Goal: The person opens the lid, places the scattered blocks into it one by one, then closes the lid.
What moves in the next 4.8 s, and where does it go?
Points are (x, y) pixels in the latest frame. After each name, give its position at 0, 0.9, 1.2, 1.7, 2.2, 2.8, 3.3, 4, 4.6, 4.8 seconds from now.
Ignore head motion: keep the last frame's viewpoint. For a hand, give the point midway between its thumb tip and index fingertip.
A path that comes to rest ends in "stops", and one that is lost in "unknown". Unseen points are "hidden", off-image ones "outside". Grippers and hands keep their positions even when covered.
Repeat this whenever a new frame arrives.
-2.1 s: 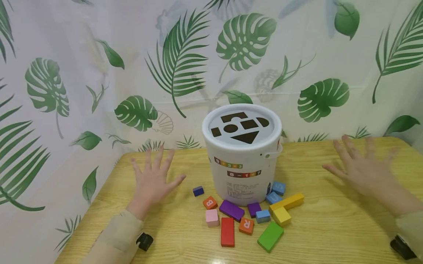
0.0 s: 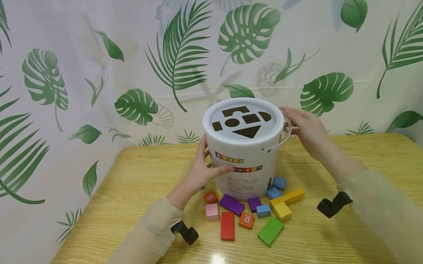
white toy bucket: (243, 156) (243, 156) (244, 156) (244, 156) (241, 153) (211, 142) (176, 143) (150, 155) (145, 159) (146, 159)
white shape-sorter lid: (243, 121) (243, 121) (243, 121) (243, 121) (239, 118) (206, 106) (169, 109) (140, 126) (134, 128) (134, 128)
left hand: (226, 145) (226, 145) (227, 145) (227, 144) (226, 142) (199, 134) (166, 135) (143, 149) (139, 153) (138, 154)
right hand: (280, 112) (260, 90) (253, 89) (243, 90) (234, 87) (201, 79) (165, 83) (137, 105) (134, 115) (140, 118)

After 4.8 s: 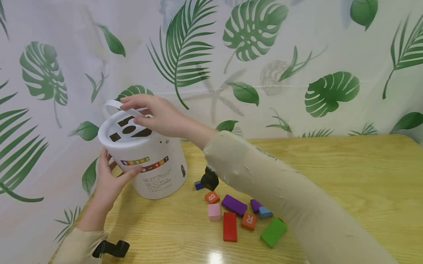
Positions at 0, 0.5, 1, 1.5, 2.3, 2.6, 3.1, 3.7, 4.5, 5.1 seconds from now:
white shape-sorter lid: (135, 127) (135, 127) (135, 127) (135, 127) (135, 127) (135, 127) (135, 127) (136, 125) (134, 121) (143, 108)
left hand: (139, 152) (139, 152) (140, 153) (139, 153) (140, 153) (138, 149) (133, 143) stops
right hand: (142, 115) (167, 106) (185, 113) (189, 126) (187, 127) (182, 115) (179, 120) (176, 119) (176, 109) (189, 97)

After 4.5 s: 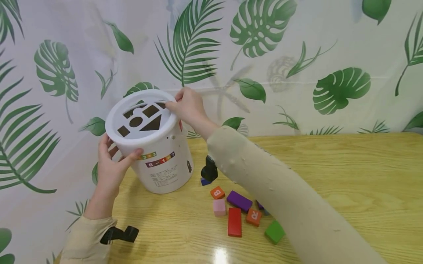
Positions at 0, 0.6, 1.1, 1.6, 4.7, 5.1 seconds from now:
white shape-sorter lid: (142, 117) (151, 104) (214, 123) (264, 139) (361, 163) (359, 163)
right hand: (183, 106) (196, 94) (249, 109) (292, 126) (384, 153) (329, 143)

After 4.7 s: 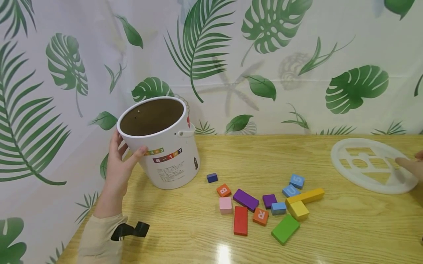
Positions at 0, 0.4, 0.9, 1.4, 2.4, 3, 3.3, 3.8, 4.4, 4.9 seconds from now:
right hand: (399, 156) (341, 144) (273, 144) (234, 153) (214, 171) (215, 176) (217, 176) (217, 175) (217, 172) (216, 169)

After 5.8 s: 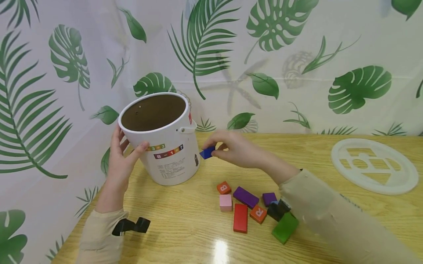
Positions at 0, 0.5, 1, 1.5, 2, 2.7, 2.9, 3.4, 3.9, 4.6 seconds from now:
small dark blue block: (208, 152) (197, 133) (182, 114) (170, 108) (165, 115) (165, 117) hidden hidden hidden hidden
right hand: (215, 151) (205, 133) (192, 115) (180, 110) (174, 116) (176, 117) (176, 117) (177, 116) (191, 143) (219, 176)

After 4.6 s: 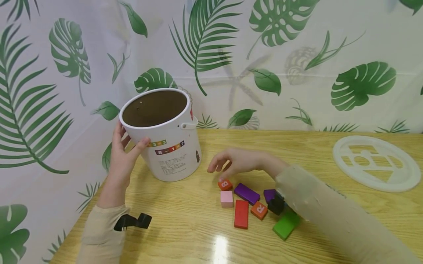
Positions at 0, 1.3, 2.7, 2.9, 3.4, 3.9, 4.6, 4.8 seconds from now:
orange letter B block: (225, 185) (224, 184) (215, 152) (211, 144) (200, 123) (178, 107) (164, 112) (163, 112)
right hand: (221, 173) (228, 182) (219, 152) (216, 145) (204, 125) (183, 109) (171, 113) (170, 114)

